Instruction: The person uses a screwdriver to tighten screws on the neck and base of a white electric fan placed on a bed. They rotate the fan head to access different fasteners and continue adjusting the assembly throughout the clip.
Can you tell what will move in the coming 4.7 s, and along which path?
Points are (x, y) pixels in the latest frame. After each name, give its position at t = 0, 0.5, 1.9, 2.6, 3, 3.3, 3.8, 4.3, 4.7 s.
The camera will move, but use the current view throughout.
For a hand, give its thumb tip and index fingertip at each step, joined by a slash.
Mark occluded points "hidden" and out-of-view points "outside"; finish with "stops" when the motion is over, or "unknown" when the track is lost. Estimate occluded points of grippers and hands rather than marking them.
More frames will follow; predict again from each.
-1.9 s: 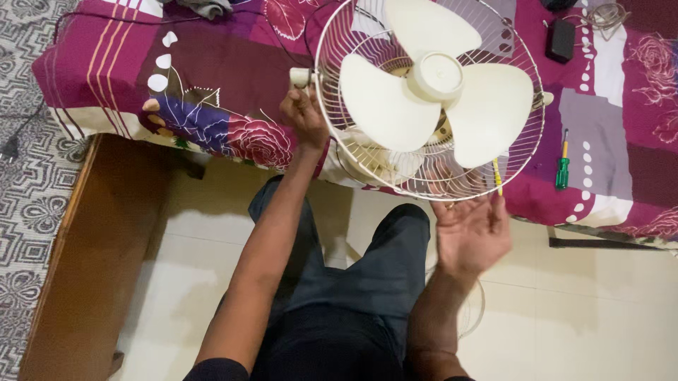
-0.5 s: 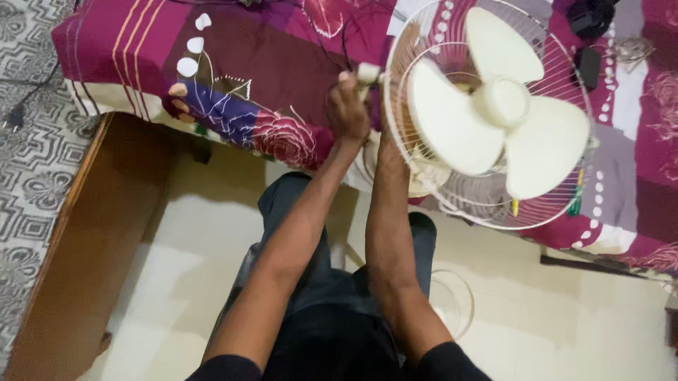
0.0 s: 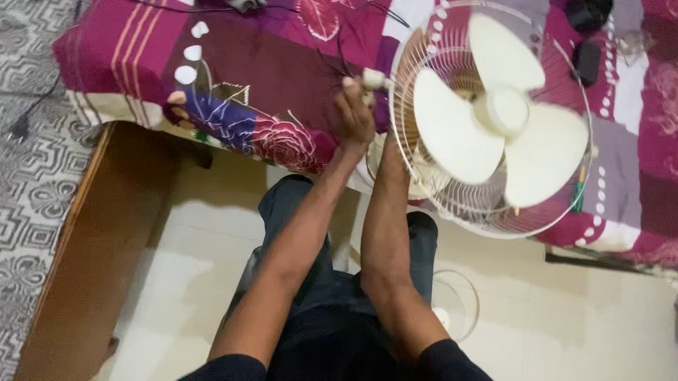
white electric fan: (493, 116) (497, 113) (421, 111) (387, 103) (400, 111) (409, 121) (409, 131) (457, 145) (483, 159)
left hand: (348, 83)/(359, 88) (360, 85)/(354, 76) (331, 74)/(317, 65) (334, 112)/(323, 92) (339, 110)/(328, 88) (343, 117)/(332, 94) (348, 121)/(334, 95) (361, 85)/(340, 90) (378, 80)/(364, 82)
right hand: (426, 86)/(407, 53) (416, 74)/(396, 44) (485, 189)/(473, 168) (468, 157)/(459, 130) (476, 154)/(468, 126) (482, 160)/(475, 131) (501, 165)/(488, 139) (593, 216)/(571, 215) (362, 96)/(395, 95)

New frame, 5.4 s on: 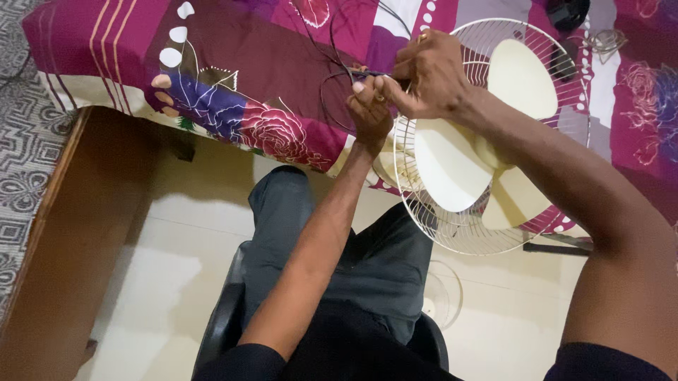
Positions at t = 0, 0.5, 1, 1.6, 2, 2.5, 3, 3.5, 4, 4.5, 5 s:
white electric fan: (479, 148) (480, 148) (478, 96) (446, 88) (442, 80) (437, 86) (424, 86) (419, 92) (415, 81) (418, 90) (415, 98)
left hand: (374, 75)/(383, 86) (376, 75)/(372, 66) (356, 28)/(364, 38) (365, 23)/(349, 4) (363, 18)/(349, 1) (358, 29)/(342, 8) (342, 71)/(330, 67) (341, 89)/(338, 95) (347, 84)/(345, 89) (345, 90)/(346, 95) (344, 97)/(346, 101)
right hand: (387, 80)/(403, 83) (385, 79)/(411, 82) (574, 206)/(564, 149) (462, 162)/(460, 139) (463, 143)/(460, 119) (430, 134)/(423, 112) (434, 128)/(427, 105) (463, 135)/(457, 110) (479, 146)/(472, 124) (452, 152)/(444, 130) (461, 166)/(453, 144)

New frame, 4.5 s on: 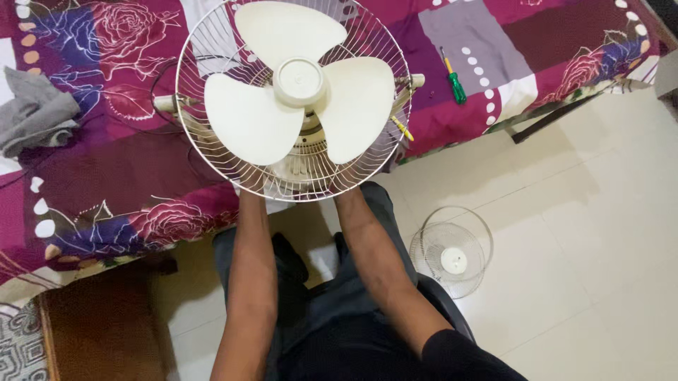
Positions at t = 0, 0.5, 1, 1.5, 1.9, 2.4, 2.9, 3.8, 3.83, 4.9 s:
white electric fan: (297, 92) (301, 99) (298, 100) (302, 101) (305, 106) (328, 131) (367, 225) (308, 267) (309, 268) (270, 282)
left hand: (246, 134)/(253, 135) (249, 139)/(257, 140) (246, 143)/(255, 142) (250, 141)/(268, 134) (251, 139)/(264, 140) (247, 149)/(264, 157) (262, 150)/(293, 167) (270, 203)/(281, 213) (274, 205)/(284, 210) (252, 285)/(272, 277)
right hand: (354, 123)/(338, 109) (372, 127)/(356, 113) (350, 111)/(332, 96) (371, 111)/(352, 96) (380, 119)/(362, 104) (367, 176)/(350, 163) (352, 229)/(331, 224) (412, 297)/(408, 302) (418, 291)/(417, 297) (285, 323)/(284, 293)

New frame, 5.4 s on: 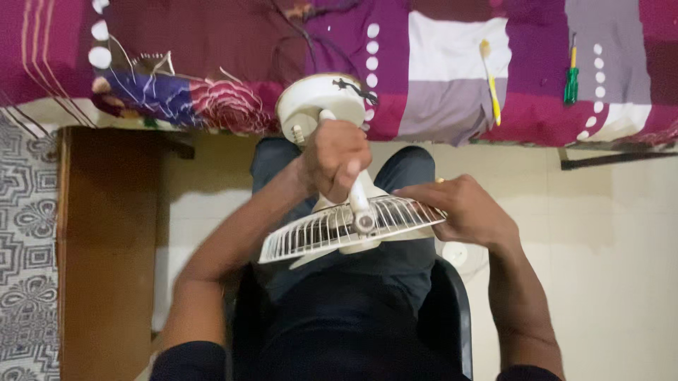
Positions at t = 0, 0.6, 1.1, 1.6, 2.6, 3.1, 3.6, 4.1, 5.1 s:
white electric fan: (350, 206) (384, 120) outside outside outside outside outside outside outside
green-handled screwdriver: (572, 72) (572, 72) (572, 72) (572, 72) (572, 72) (559, 72) (553, 82) (522, 66) (534, 63)
left hand: (355, 154)/(343, 165) outside outside outside (306, 90)/(310, 97) (415, 97)/(411, 94) (433, 45)/(427, 27) (418, 26)/(427, 10) (423, 34)/(432, 16)
right hand: (425, 215)/(395, 188) (501, 25)/(494, 15) outside (493, 19)/(481, 12) (467, 106)/(480, 99) (538, 85)/(549, 87) (506, 111)/(490, 120) (472, 98)/(459, 107) (496, 99)/(464, 102)

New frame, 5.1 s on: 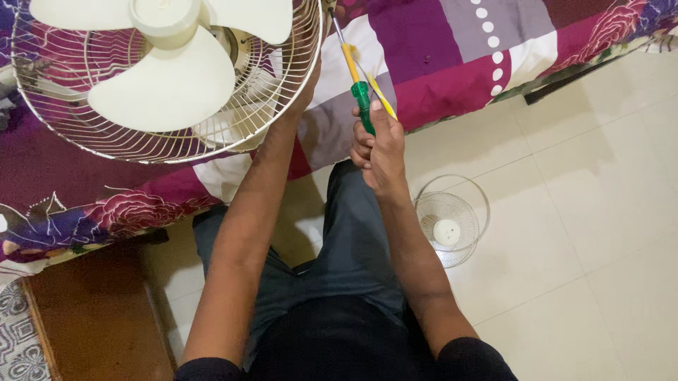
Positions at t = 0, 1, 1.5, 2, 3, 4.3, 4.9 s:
left hand: (309, 52)/(306, 34) (317, 40)/(315, 19) (307, 48)/(313, 29) (309, 31)/(316, 6) (343, 46)/(346, 59) (338, 45)/(352, 56) (345, 50)/(357, 56)
right hand: (380, 101)/(356, 113) (365, 94)/(361, 100) (358, 99)/(363, 95) (350, 102)/(359, 96) (353, 111)/(356, 107) (351, 120)/(363, 110) (353, 120)/(368, 105)

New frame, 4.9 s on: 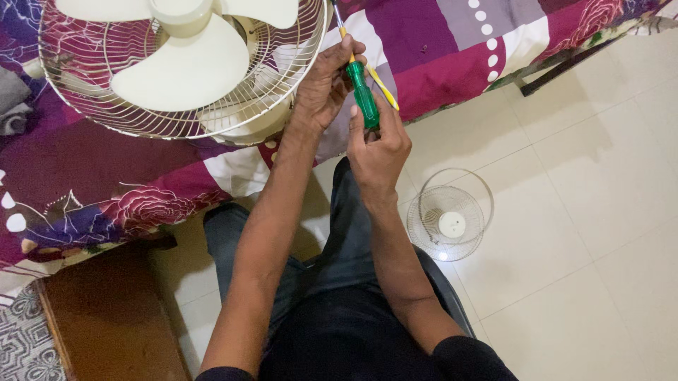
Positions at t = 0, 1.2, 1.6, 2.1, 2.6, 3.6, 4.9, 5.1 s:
right hand: (357, 107)/(371, 92) (353, 111)/(368, 96) (356, 110)/(363, 103) (357, 108)/(365, 95) stops

